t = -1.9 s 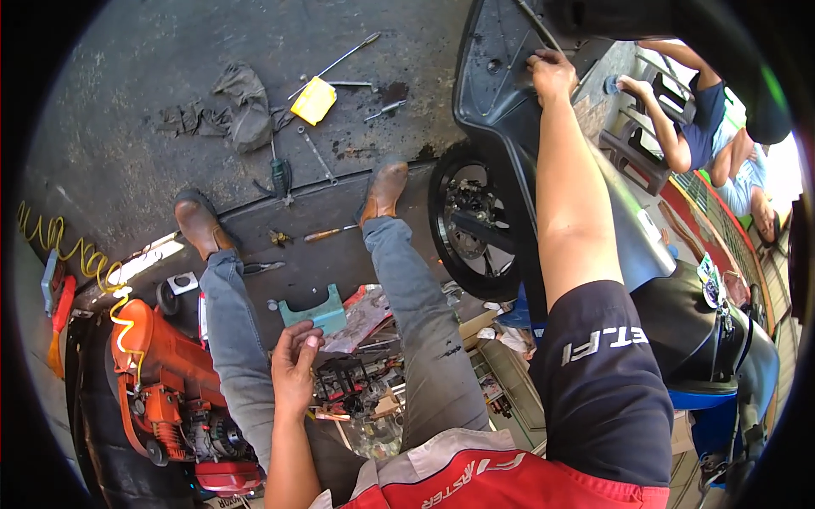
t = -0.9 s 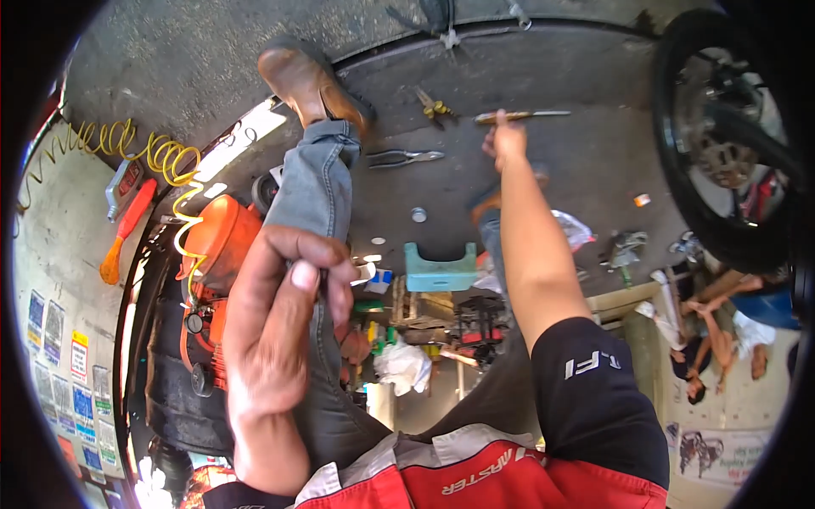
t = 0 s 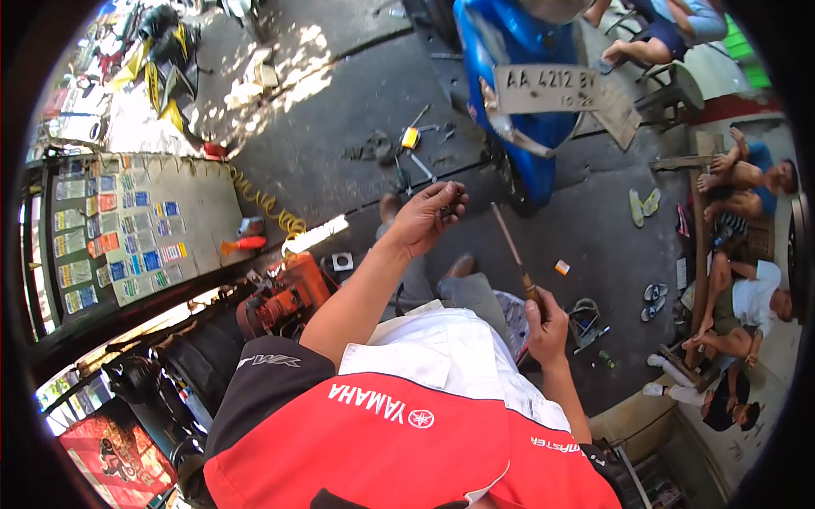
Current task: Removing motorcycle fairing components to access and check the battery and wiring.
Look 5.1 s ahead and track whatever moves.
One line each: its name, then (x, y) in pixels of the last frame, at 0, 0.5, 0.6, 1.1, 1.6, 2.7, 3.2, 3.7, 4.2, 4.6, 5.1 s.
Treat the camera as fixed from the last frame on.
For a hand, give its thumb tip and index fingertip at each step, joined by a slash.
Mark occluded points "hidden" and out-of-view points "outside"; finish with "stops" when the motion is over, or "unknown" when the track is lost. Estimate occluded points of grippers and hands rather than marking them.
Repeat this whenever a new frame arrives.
long screwdriver with amber handle: (520, 265) (568, 159) (578, 148) (626, 84) (611, 42) (591, 38) (607, 37) (597, 39) (598, 36) (574, 122) (508, 131)
left hand: (449, 186)/(461, 188) (528, 57)/(541, 70) (555, 54)/(563, 66) (596, 28)/(598, 34) outside/(568, 3) (584, 10)/(584, 17) (582, 8)/(576, 14) (580, 10)/(580, 22) (551, 60)/(558, 58) (475, 70)/(485, 64) (448, 71)/(460, 87)
right hand: (529, 302)/(532, 290) (575, 199)/(583, 187) (582, 187)/(587, 179) (633, 110)/(631, 104) (620, 60)/(616, 54) (607, 62)/(599, 60) (626, 60)/(619, 61) (609, 54)/(602, 52) (611, 49)/(604, 48) (583, 140)/(579, 138) (521, 157)/(527, 148)

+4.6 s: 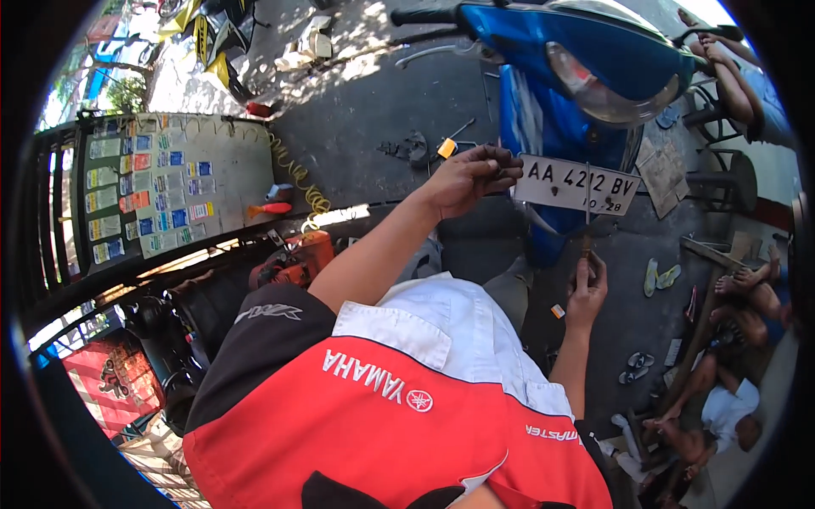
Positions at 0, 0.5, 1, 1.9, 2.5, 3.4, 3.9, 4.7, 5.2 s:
long screwdriver with amber handle: (586, 232) (505, 236) (500, 195) (460, 157) (461, 121) (487, 113) (511, 120) (508, 124) (527, 139)
left hand: (494, 159)/(508, 154) (468, 148)/(478, 166) (460, 105)/(471, 111) (458, 73)/(470, 85) (460, 38)/(456, 53) (449, 32)/(473, 28) (486, 86)/(493, 91) (391, 12)/(410, 19) (417, 7)/(421, 19)
right hand: (584, 256)/(584, 248) (505, 269)/(517, 256) (500, 233)/(516, 220) (448, 206)/(465, 192) (447, 171)/(472, 149) (473, 158)/(493, 140) (510, 165)/(527, 152) (499, 150)/(514, 140) (530, 164)/(530, 155)

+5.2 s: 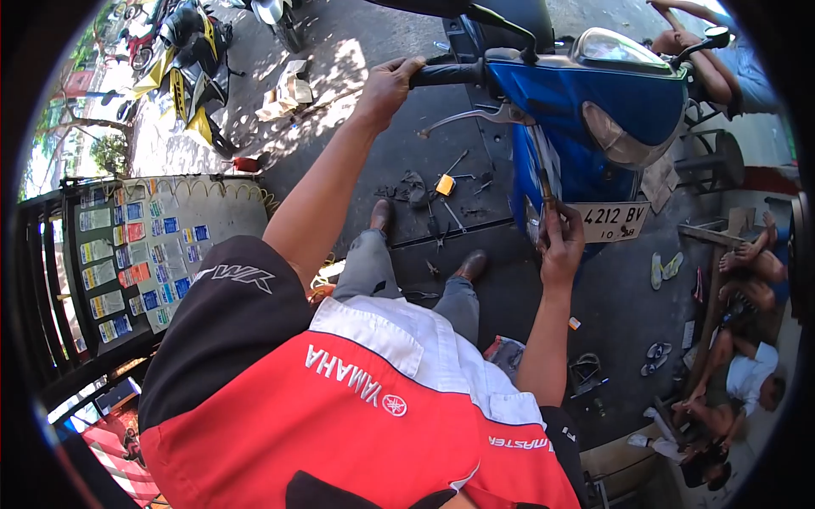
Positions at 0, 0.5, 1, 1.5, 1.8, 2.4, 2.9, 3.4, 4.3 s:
long screwdriver with amber handle: (546, 188) (490, 285) (420, 243) (448, 191) (488, 143) (501, 157) (539, 153) (537, 167) (534, 165)
blue scooter handlebar with headlight and speedometer: (599, 92) (641, 109) stops
left hand: (422, 57)/(427, 69) (438, 145)/(446, 150) (456, 116)/(457, 131) (528, 114)/(526, 125) (557, 114)/(552, 127) (574, 127)/(571, 139) (592, 132)/(588, 141) (577, 145)/(568, 150) (580, 153)/(565, 154)
right hand: (552, 214)/(550, 203) (480, 305)/(488, 304) (396, 261)/(411, 265) (408, 200)/(426, 210) (452, 147)/(468, 163) (478, 158)/(481, 171) (513, 155)/(523, 170) (518, 174)/(526, 184) (518, 195)/(515, 183)

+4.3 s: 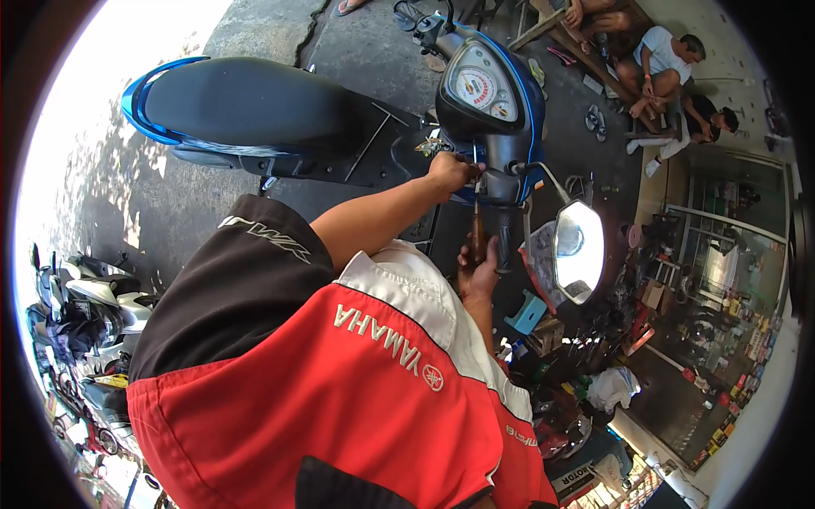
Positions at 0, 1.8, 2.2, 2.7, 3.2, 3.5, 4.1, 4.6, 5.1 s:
long screwdriver with amber handle: (478, 210) (451, 163) (465, 128) (474, 131) (474, 129) (477, 127) (411, 32) (377, 35) (418, 59)
left hand: (483, 167)/(474, 174) (432, 104)/(435, 105) (458, 99)/(462, 101) (457, 97)/(460, 94) (460, 98)/(464, 97) (459, 97)/(462, 96) (465, 101)/(469, 99) (453, 94)/(459, 88) (460, 86)/(464, 87)
right hand: (496, 237)/(482, 231) (448, 188)/(468, 185) (460, 136)/(476, 126) (463, 139)/(483, 131) (462, 137)/(486, 132) (464, 136)/(488, 130) (413, 13)/outside (352, 27)/(364, 32) (391, 51)/(410, 55)

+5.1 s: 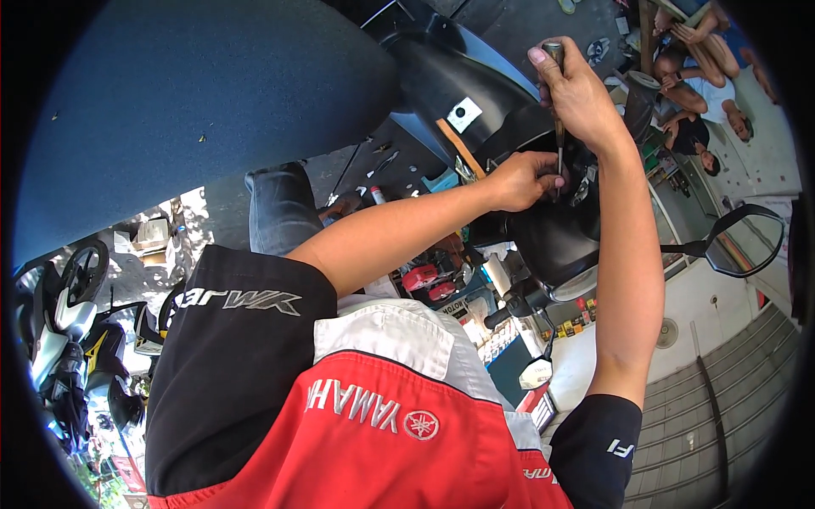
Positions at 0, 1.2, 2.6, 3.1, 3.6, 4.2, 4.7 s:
long screwdriver with amber handle: (559, 125) (557, 125) (553, 114) (353, 215) hidden hidden hidden
blue scooter handlebar with headlight and speedometer: (567, 235) (567, 235) (567, 235) (567, 235) (567, 235) (559, 185) (569, 213)
left hand: (562, 182)/(564, 182) (560, 175)/(557, 164) (541, 153)/(542, 126) (304, 222)/(307, 202) (370, 219)/(381, 192) (593, 70)/(633, 86) (562, 119)/(634, 121)
right hand: (529, 51)/(542, 60) (544, 67)/(548, 45) (546, 71)/(551, 37) (353, 236)/(355, 214) (389, 236)/(393, 230) (478, 166)/(477, 160) (470, 166)/(473, 160)

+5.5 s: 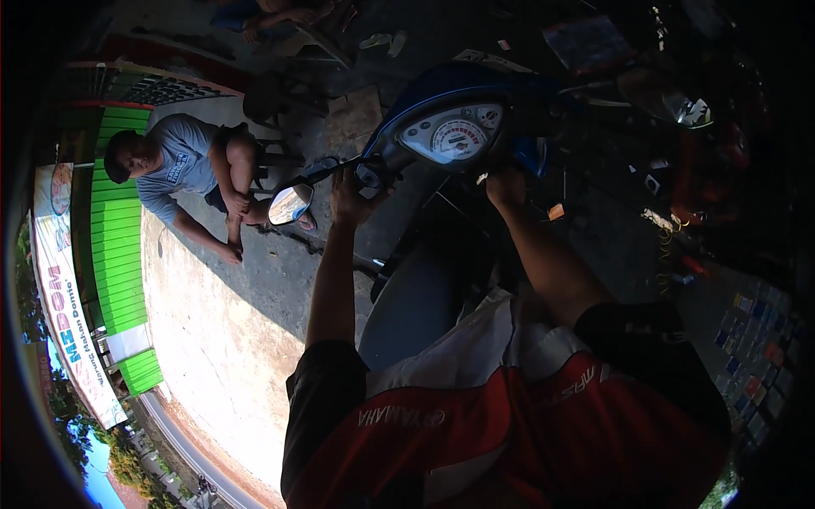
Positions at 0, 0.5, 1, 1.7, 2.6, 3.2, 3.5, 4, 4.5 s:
left hand: (390, 191)/(360, 160) (390, 190)/(359, 160) (389, 191)/(362, 164) (390, 191)/(362, 159) (360, 174)/(358, 163) stops
right hand: (491, 169)/(494, 165) (497, 172)/(498, 170) (499, 167)/(497, 165) (583, 158)/(582, 96) (576, 152)/(580, 90) (577, 149)/(577, 83) stops

